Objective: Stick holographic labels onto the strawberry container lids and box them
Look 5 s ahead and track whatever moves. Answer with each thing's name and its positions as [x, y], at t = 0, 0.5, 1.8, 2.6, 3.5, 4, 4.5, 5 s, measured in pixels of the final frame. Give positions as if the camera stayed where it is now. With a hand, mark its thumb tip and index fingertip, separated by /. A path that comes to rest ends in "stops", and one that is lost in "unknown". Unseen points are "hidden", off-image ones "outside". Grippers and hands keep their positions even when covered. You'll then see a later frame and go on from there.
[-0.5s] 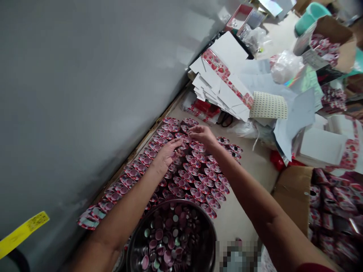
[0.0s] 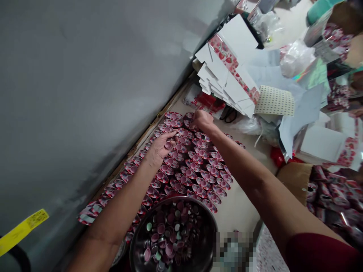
handful of pink caps: hidden [187, 151] [190, 153] [193, 153] [211, 144] [208, 152] [217, 151] [212, 144]
left hand: [176, 134]/[176, 131] [190, 142]/[190, 142] [192, 141]/[200, 143] [197, 144]/[200, 141] [211, 135]/[215, 136] [215, 149]/[215, 141] [221, 145]/[221, 140] [214, 137]/[217, 137]
right hand: [192, 128]/[194, 122] [194, 145]/[189, 143] [208, 139]/[206, 137] [195, 159]/[191, 157] [225, 136]/[226, 132] [217, 154]/[215, 152] [224, 151]/[222, 147] [221, 143]/[224, 138]

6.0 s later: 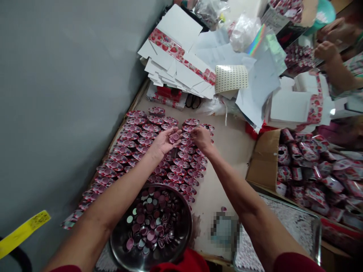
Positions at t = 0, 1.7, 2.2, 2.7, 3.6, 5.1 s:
handful of pink caps: [174, 138] [201, 134] [192, 133] [195, 136] [191, 136] hidden
left hand: [174, 130]/[176, 128] [204, 128]/[203, 125] [196, 125]/[195, 123] [202, 128]/[199, 128] [194, 127]/[197, 129] unknown
right hand: [193, 134]/[191, 134] [209, 129]/[208, 129] [208, 128]/[209, 126] [204, 130]/[202, 128] [207, 132]/[206, 128] [207, 138]/[207, 133]

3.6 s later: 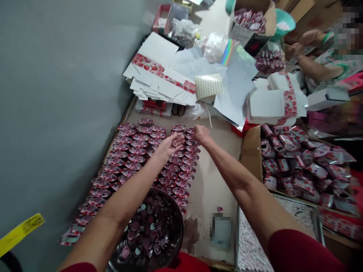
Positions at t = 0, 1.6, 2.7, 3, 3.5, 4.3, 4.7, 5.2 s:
metal bowl of pink caps: [145, 230] hidden [168, 45] [170, 53] stops
white-backed holographic label sheet: [235, 89] [235, 89] [235, 89] [235, 89] [220, 108] [197, 183] [220, 191] [246, 218]
right hand: [193, 136]/[193, 132] [194, 141]/[194, 136] [211, 163]/[216, 159] [211, 164]/[216, 158] [224, 162]/[217, 160] [212, 199]/[209, 190] [253, 209]/[252, 187] [277, 235]/[273, 231]

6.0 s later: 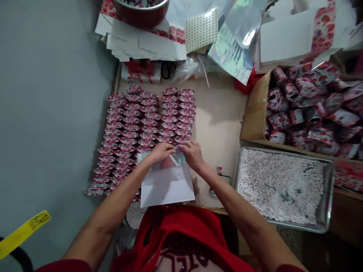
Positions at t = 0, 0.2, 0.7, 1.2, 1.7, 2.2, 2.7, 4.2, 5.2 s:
white-backed holographic label sheet: [166, 178] [164, 187] [162, 188] [162, 196] [159, 191] [166, 186] stops
holographic label strip: hidden hidden hidden hidden [181, 155] [183, 118] [185, 119] [186, 92] [186, 92]
holographic label strip: hidden hidden hidden hidden [180, 163] [183, 126] [191, 127] [189, 97] [184, 99]
left hand: [176, 152]/[173, 155] [174, 153]/[171, 157] [172, 158]/[172, 162] [168, 161]/[168, 166] [166, 155]/[166, 153] [177, 114]/[183, 117] [180, 125]/[179, 122] [179, 90]/[179, 92] [181, 91]/[180, 99]
right hand: [181, 150]/[178, 146] [178, 157]/[174, 149] [178, 163]/[176, 161] [177, 168]/[174, 168] [182, 151]/[184, 153] [185, 115]/[187, 119] [191, 115]/[194, 119] [191, 90]/[192, 92] [182, 89]/[190, 92]

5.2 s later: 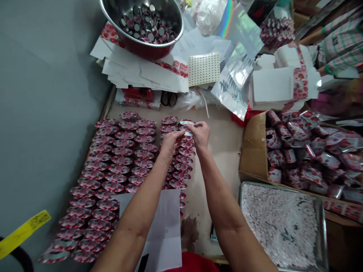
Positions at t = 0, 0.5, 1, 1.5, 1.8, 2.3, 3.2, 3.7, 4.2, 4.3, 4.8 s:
white-backed holographic label sheet: [159, 228] [159, 228] [159, 228] [159, 228] [152, 222] [157, 231] [159, 235] [160, 235] [159, 237] stops
left hand: [187, 128]/[184, 134] [182, 128]/[182, 129] [182, 128]/[182, 129] [183, 121]/[178, 122] [163, 184]/[159, 179] [159, 231]/[155, 218] [163, 218]/[158, 225] [161, 213]/[157, 221] stops
right hand: [187, 124]/[194, 127] [192, 129]/[196, 127] [195, 131]/[199, 125] [196, 123]/[201, 124] [189, 173]/[192, 169] [181, 235]/[179, 237] [169, 226]/[164, 215] [171, 220]/[169, 221] [172, 220]/[171, 220] [172, 218]/[170, 219] [170, 218]/[169, 220]

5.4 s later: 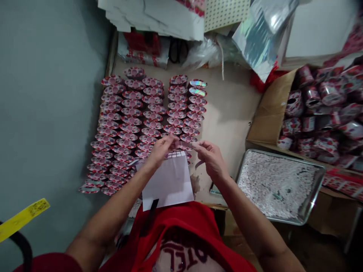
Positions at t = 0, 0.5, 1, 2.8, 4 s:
holographic label strip: [187, 144] [196, 127] [199, 101] stops
holographic label strip: [199, 163] [204, 143] [203, 110] [199, 111] [195, 109]
left hand: [175, 137]/[178, 143] [192, 124]/[188, 127] [191, 99]/[191, 100] [197, 109]/[194, 113] [184, 111]/[180, 106]
right hand: [193, 144]/[195, 148] [202, 126]/[202, 131] [205, 99]/[204, 105] [200, 102]/[206, 105] [200, 110]/[205, 111]

